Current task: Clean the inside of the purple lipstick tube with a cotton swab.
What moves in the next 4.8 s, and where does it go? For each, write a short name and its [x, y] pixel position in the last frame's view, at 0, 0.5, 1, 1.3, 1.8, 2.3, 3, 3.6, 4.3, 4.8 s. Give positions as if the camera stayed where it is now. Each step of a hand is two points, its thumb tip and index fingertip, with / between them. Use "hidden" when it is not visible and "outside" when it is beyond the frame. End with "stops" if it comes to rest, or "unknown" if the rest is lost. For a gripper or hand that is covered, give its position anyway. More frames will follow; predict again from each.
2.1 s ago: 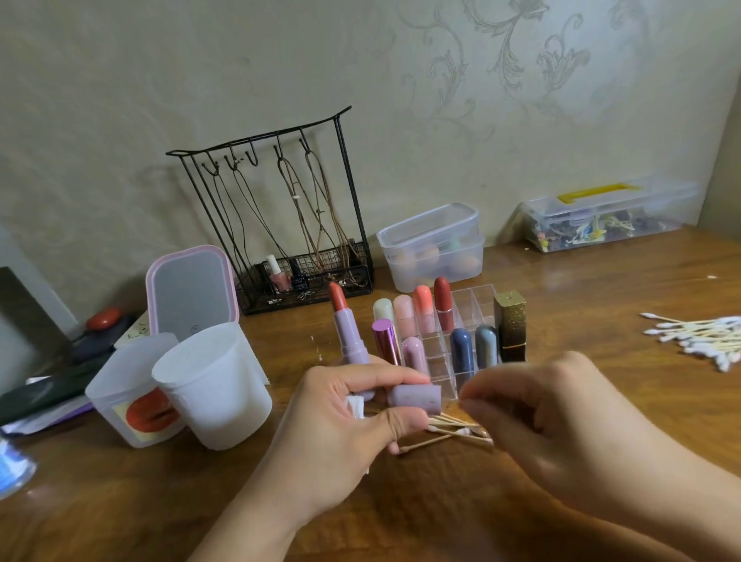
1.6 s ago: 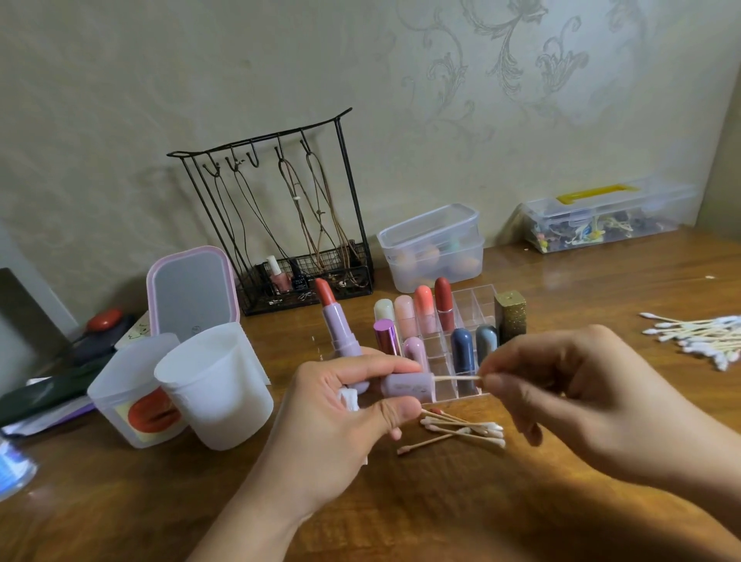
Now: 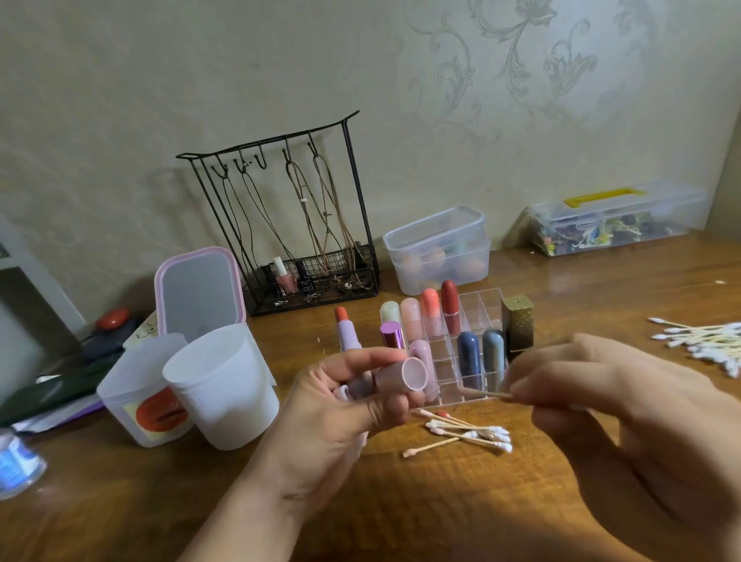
light purple lipstick tube: hidden hidden hidden [363, 347] [343, 336] [342, 338] [373, 351] [364, 347] [316, 349] [290, 347]
light purple lipstick cap: hidden hidden hidden [423, 405] [411, 388] [391, 368] [440, 399] [441, 392] [387, 335] [395, 343]
white tissue: hidden hidden hidden [361, 435] [350, 404] [348, 438] [377, 469] [372, 450] [396, 437] [424, 462]

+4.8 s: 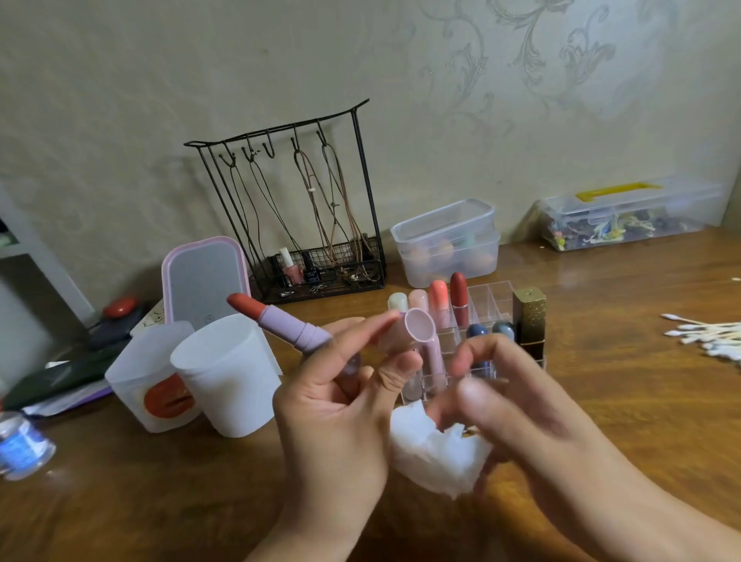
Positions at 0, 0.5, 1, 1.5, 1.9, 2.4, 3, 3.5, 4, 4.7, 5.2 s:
light purple lipstick tube: [301, 334] [321, 334] [320, 339] [323, 328] [367, 334] [370, 335] [370, 335] [387, 341] [384, 337] [396, 338] [397, 339]
light purple lipstick cap: [408, 331] [411, 336] [412, 336] [417, 345] [460, 380] [452, 389] [450, 387] [455, 405] [447, 389] [459, 403] [452, 398]
white tissue: [437, 452] [417, 476] [433, 443] [503, 355] [529, 362] [515, 378] [500, 374] [487, 417] [473, 390] [492, 407] hidden
left hand: [415, 352]/[395, 306] [428, 349]/[413, 315] [429, 346]/[421, 323] [427, 357]/[423, 326] [470, 399]/[464, 363] [461, 402]/[465, 376] [466, 393]/[464, 378] [480, 411]/[477, 388] [439, 371]/[437, 419] [468, 406]/[466, 389] [438, 387]/[464, 409]
right hand: [469, 418]/[451, 392] [403, 497]/[400, 442] [414, 457]/[408, 429] [494, 360]/[487, 356] [494, 375]/[491, 370] [485, 400]/[477, 401] [460, 395]/[477, 383] [478, 416]/[485, 410] [482, 400]/[471, 371] [483, 441]/[490, 450] [491, 396]/[481, 389]

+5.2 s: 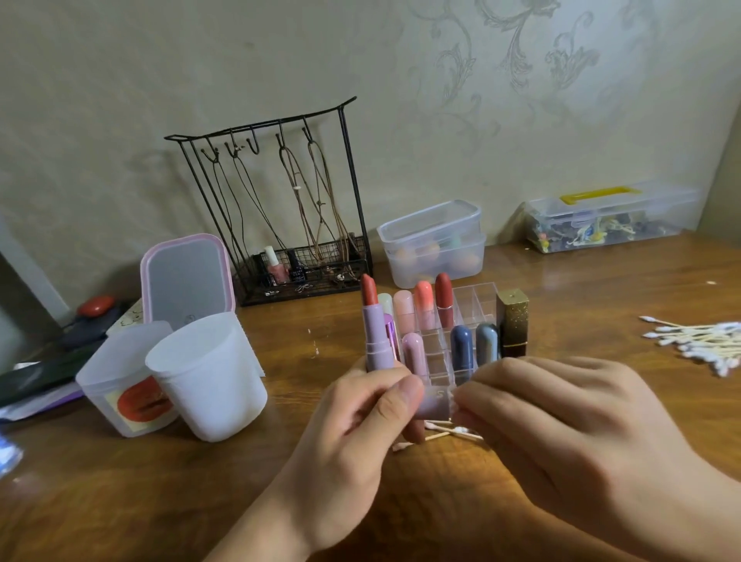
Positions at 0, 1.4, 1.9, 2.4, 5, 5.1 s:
light purple lipstick tube: [377, 342] [387, 342] [404, 367] [380, 340] [466, 355] [486, 335]
light purple lipstick cap: [432, 402] [439, 412] [442, 432] [429, 410] [556, 336] [584, 323]
left hand: [418, 391]/[444, 413] [437, 397]/[439, 407] [456, 424]/[446, 419] [426, 389]/[431, 403] unknown
right hand: [473, 399]/[463, 391] [463, 416]/[467, 445] [495, 412]/[512, 422] [455, 411]/[457, 414] [488, 392]/[517, 369] [504, 369]/[526, 343]

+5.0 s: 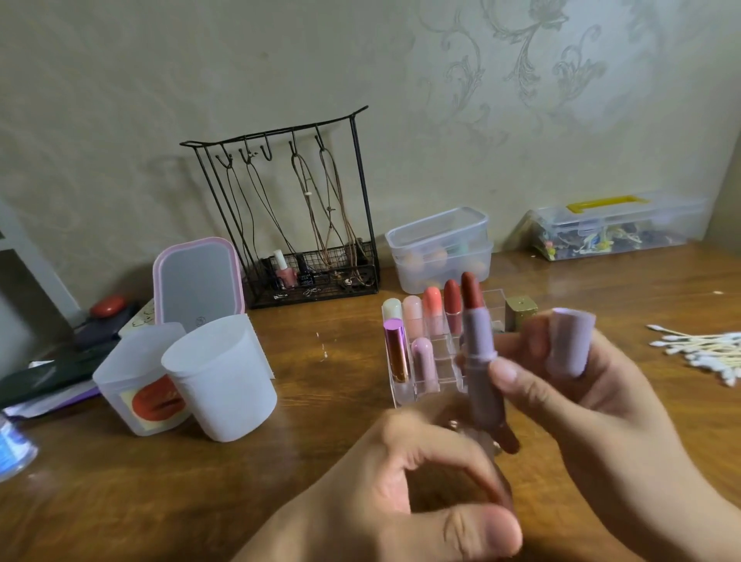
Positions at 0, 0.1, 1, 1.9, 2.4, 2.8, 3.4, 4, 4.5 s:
light purple lipstick tube: [482, 359] [502, 340] [435, 384] [429, 386] [429, 383] [423, 386] [417, 359] [420, 373] [430, 399]
light purple lipstick cap: [570, 342] [597, 330] [521, 384] [507, 370] [543, 381] [513, 382] [507, 390] [495, 367] [484, 396]
white tissue: hidden hidden [405, 335] [388, 341] [403, 335] [432, 370] hidden hidden hidden
right hand: [504, 395]/[531, 374] [520, 373]/[540, 349] [440, 441]/[494, 432] [461, 424]/[468, 400] [424, 486]/[483, 416] [441, 456]/[494, 415] [438, 441]/[458, 430] [485, 393]/[467, 345] [454, 425]/[442, 377]

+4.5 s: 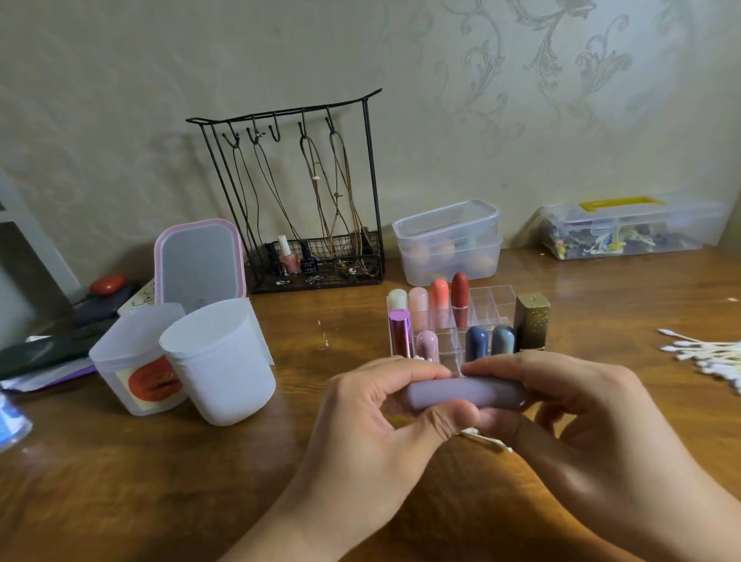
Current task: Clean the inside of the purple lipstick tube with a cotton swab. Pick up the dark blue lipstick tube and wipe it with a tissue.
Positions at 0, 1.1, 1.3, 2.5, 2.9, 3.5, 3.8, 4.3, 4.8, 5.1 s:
light purple lipstick tube: [438, 394] [440, 373] [440, 373] [440, 373] [440, 373] hidden hidden hidden hidden hidden
light purple lipstick cap: [496, 393] [445, 342] stops
white tissue: hidden [341, 407] [340, 410] [334, 428] [334, 428] [334, 428] [334, 428] [363, 392] [382, 416] [383, 408]
dark blue lipstick tube: hidden [474, 368] [476, 306] [314, 299] [326, 302] [413, 324] [431, 327] [426, 348] [466, 317] [475, 320]
dark blue lipstick cap: hidden [477, 335] [510, 273] [399, 437] [399, 416] stops
left hand: [487, 405]/[476, 374] [382, 392]/[389, 358] [390, 349]/[378, 333] [321, 307]/[347, 312] [335, 310]/[357, 312] [427, 354]/[448, 330] [344, 336]/[356, 332] [384, 378]/[379, 358] [411, 397]/[423, 365] [409, 385]/[419, 371]
right hand: [461, 422]/[451, 372] [488, 344]/[469, 295] [506, 281]/[499, 244] [384, 452]/[400, 424] [397, 447]/[410, 425] [417, 385]/[392, 366] [440, 364]/[415, 380] [430, 380]/[392, 384] [478, 343]/[425, 363] [487, 345]/[433, 355]

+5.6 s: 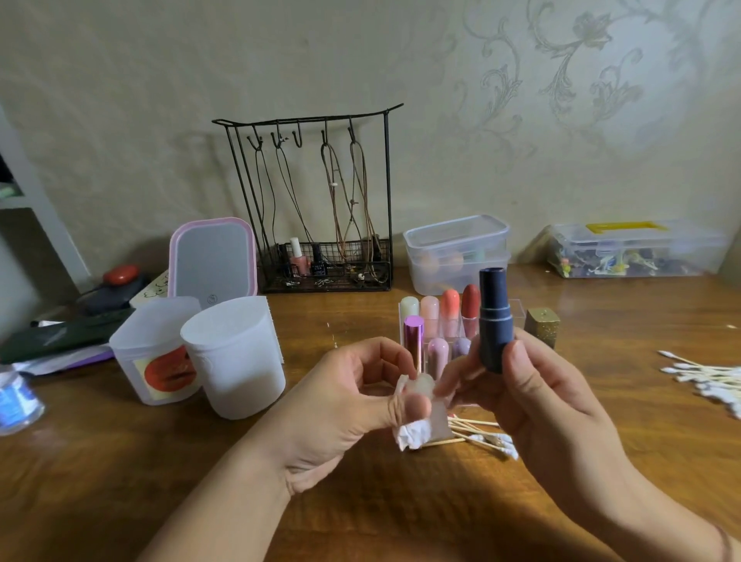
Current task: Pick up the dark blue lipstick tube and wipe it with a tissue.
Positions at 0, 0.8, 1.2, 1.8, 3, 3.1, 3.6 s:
white tissue: [420, 414] [427, 397] [402, 372] [435, 383] [439, 379] [435, 381] [434, 385]
dark blue lipstick tube: [496, 319] [519, 301] [442, 355] [453, 341] [430, 368] [429, 369] [436, 380]
left hand: [434, 403]/[422, 379] [425, 384]/[390, 384] [428, 352]/[399, 344] [418, 368]/[423, 345] [455, 374]/[458, 359] [457, 376]/[460, 355] [447, 377]/[461, 345]
right hand: [519, 337]/[464, 361] [530, 330]/[486, 350] [454, 372]/[454, 386] [465, 369]/[450, 391] [435, 406]/[423, 400] [431, 411]/[416, 404] [449, 396]/[459, 448]

